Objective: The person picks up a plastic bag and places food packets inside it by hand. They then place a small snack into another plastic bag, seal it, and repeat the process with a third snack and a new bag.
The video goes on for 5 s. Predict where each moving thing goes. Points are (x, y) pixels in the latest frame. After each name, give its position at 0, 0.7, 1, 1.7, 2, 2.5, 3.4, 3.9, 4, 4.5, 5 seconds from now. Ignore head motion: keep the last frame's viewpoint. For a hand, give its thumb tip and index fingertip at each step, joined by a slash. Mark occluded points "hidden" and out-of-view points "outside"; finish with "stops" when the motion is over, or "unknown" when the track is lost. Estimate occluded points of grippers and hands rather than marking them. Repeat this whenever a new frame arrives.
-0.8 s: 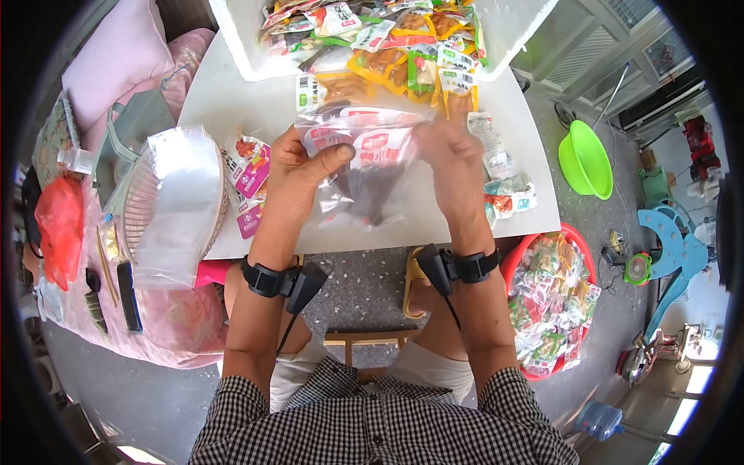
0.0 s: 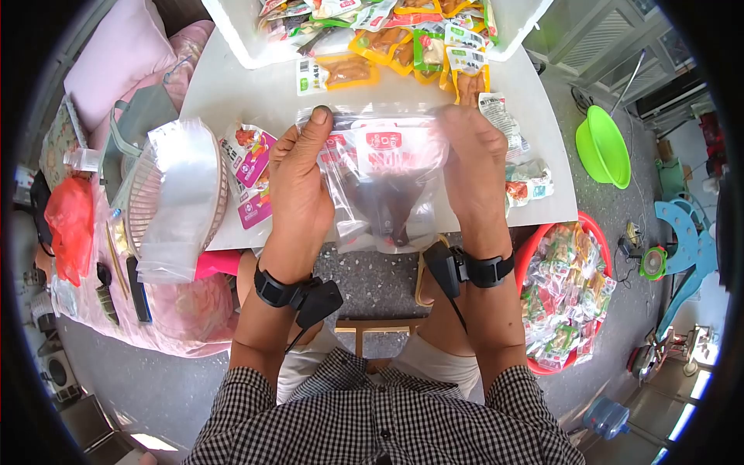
clear zip bag with red-and-white snack packets: (381, 177) (388, 185) (383, 189) (401, 196) (403, 194) (413, 186) (419, 174) (409, 191) (408, 193) (419, 200) (413, 224)
left hand: (317, 111)/(332, 114) (374, 140)/(374, 125) (364, 141)/(360, 129) (367, 146)/(364, 131) (373, 148)/(371, 135) (364, 143)/(364, 128) (390, 151)/(388, 128) (375, 158)/(373, 144) (372, 155)/(368, 149) (394, 156)/(384, 159) (388, 170)/(391, 158)
right hand: (445, 115)/(436, 112) (413, 136)/(411, 128) (407, 141)/(396, 132) (444, 126)/(428, 125) (424, 160)/(416, 149) (475, 142)/(466, 137) (441, 162)/(440, 139) (450, 154)/(443, 145) (446, 158)/(442, 148) (443, 172)/(440, 169) (441, 170)/(431, 170)

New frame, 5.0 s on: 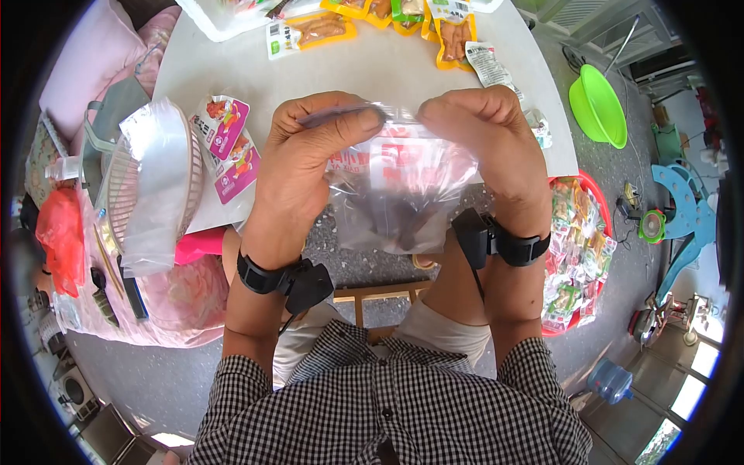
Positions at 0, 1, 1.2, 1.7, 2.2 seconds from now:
left hand: (365, 115)/(368, 103) (365, 109)/(371, 97) (375, 108)/(380, 96) (390, 114)/(389, 111) (359, 96)/(361, 102)
right hand: (427, 111)/(416, 113) (425, 126)/(421, 125) (420, 127)/(419, 127) (428, 121)/(418, 119) (444, 101)/(428, 109)

